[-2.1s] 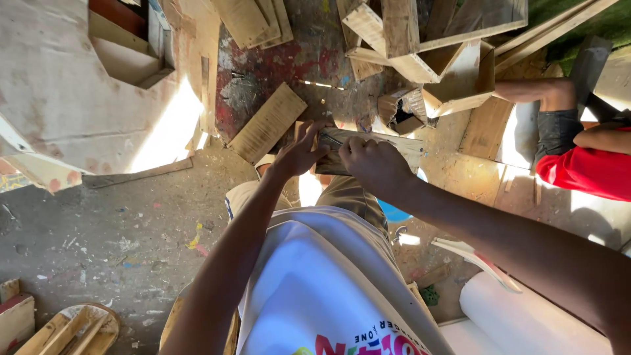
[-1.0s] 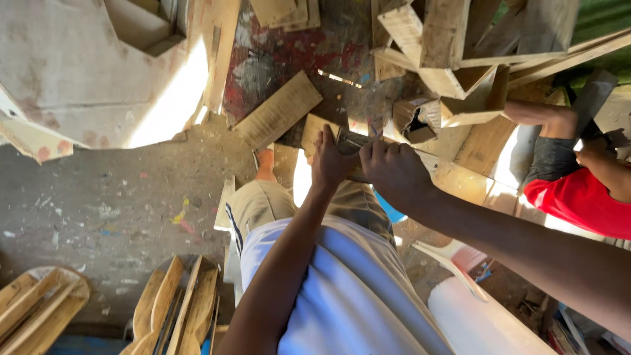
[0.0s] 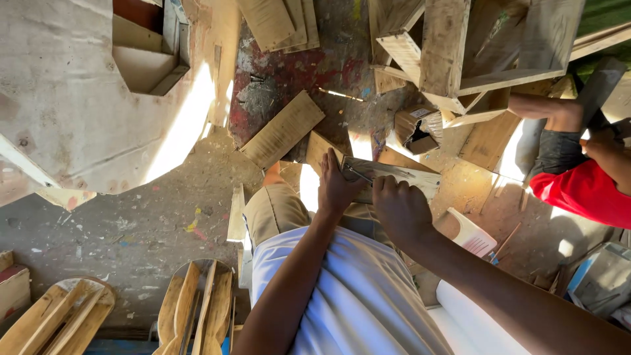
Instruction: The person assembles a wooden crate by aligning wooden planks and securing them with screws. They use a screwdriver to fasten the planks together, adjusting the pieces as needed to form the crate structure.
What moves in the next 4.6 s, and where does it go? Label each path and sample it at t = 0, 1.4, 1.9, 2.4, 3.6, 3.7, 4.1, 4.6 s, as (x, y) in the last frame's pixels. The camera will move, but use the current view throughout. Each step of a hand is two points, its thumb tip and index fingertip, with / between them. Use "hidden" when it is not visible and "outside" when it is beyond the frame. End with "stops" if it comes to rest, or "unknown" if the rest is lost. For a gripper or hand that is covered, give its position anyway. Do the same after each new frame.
black-handled screwdriver: (370, 181) (365, 187) (360, 184) (358, 187) (369, 185) (365, 183) (361, 184) (362, 176)
right hand: (378, 192)/(388, 185) (366, 200)/(377, 195) (365, 184)/(365, 202) (360, 195)/(370, 194) (374, 197)/(378, 188) (371, 199)/(374, 190) (363, 195)/(375, 195) (365, 191)/(375, 183)

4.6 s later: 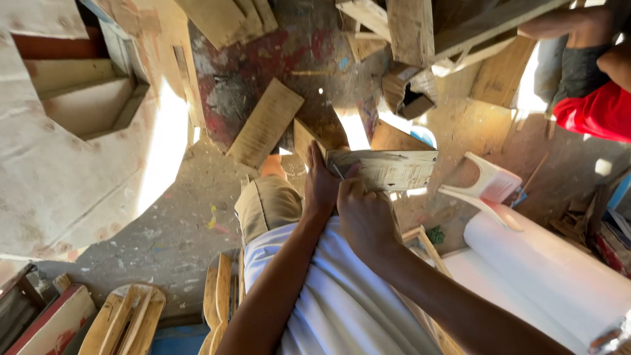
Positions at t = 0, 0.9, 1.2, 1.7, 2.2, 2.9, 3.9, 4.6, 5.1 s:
partly assembled wooden crate: (373, 164) (367, 168) (368, 167) (367, 169) (372, 167) (368, 166) (362, 170) stops
black-handled screwdriver: (343, 179) (341, 197) (341, 199) (354, 201) (359, 199) (338, 201) (336, 193) (341, 190) (336, 194)
left hand: (360, 169)/(312, 142) (345, 169)/(303, 145) (343, 167)/(301, 145) (345, 169)/(300, 146) (343, 169)/(317, 148) (342, 168)/(316, 150) (344, 168)/(320, 154) stops
right hand: (349, 195)/(358, 185) (338, 203)/(345, 192) (341, 209)/(346, 195) (355, 211)/(356, 193) (361, 210)/(359, 193) (341, 214)/(339, 194) (350, 214)/(349, 199) (347, 208)/(353, 197) (342, 208)/(349, 203)

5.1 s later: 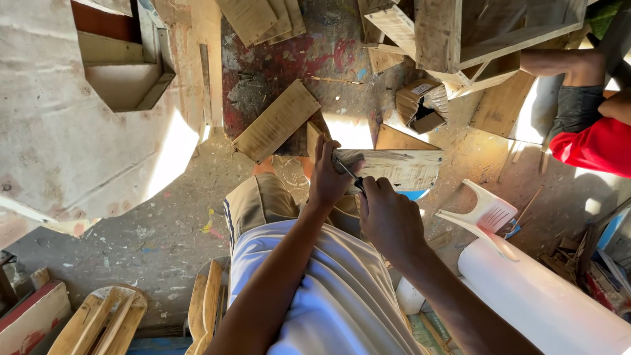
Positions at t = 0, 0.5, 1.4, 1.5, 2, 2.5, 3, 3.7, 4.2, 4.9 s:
left hand: (365, 162)/(340, 146) (365, 162)/(340, 145) (351, 163)/(331, 144) (352, 162)/(329, 143) (363, 161)/(340, 145) stops
right hand: (362, 196)/(368, 192) (368, 200)/(366, 180) (349, 184)/(356, 188) (348, 184)/(355, 190) (361, 197)/(365, 185) (371, 192)/(374, 171) (372, 195)/(367, 180) (367, 196)/(373, 178) (360, 185)/(367, 178) (382, 195)/(372, 178)

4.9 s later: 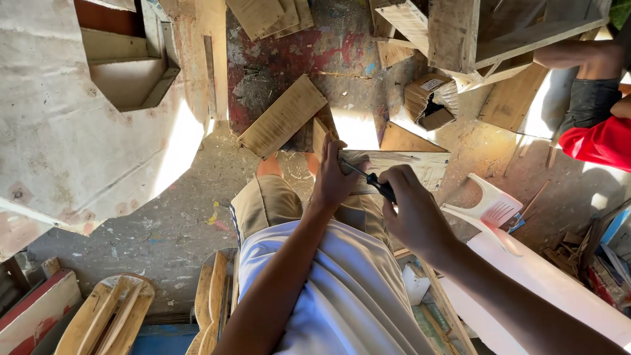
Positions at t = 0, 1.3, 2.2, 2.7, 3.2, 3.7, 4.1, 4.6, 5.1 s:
black-handled screwdriver: (373, 180) (377, 177) (366, 180) (371, 182) (363, 179) (369, 182) (367, 191) (368, 185) (361, 193)
right hand: (391, 200)/(381, 182) (382, 184)/(388, 182) (382, 201)/(380, 187) (378, 193)/(382, 187) (374, 208)/(375, 189) (370, 191)/(379, 194) (363, 212)/(380, 197) (374, 205)/(380, 191) (368, 196)/(356, 212)

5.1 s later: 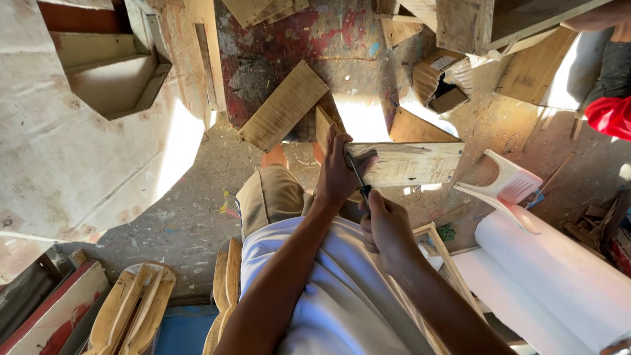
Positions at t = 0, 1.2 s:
right hand: (372, 194)/(361, 211) (376, 202)/(393, 194)

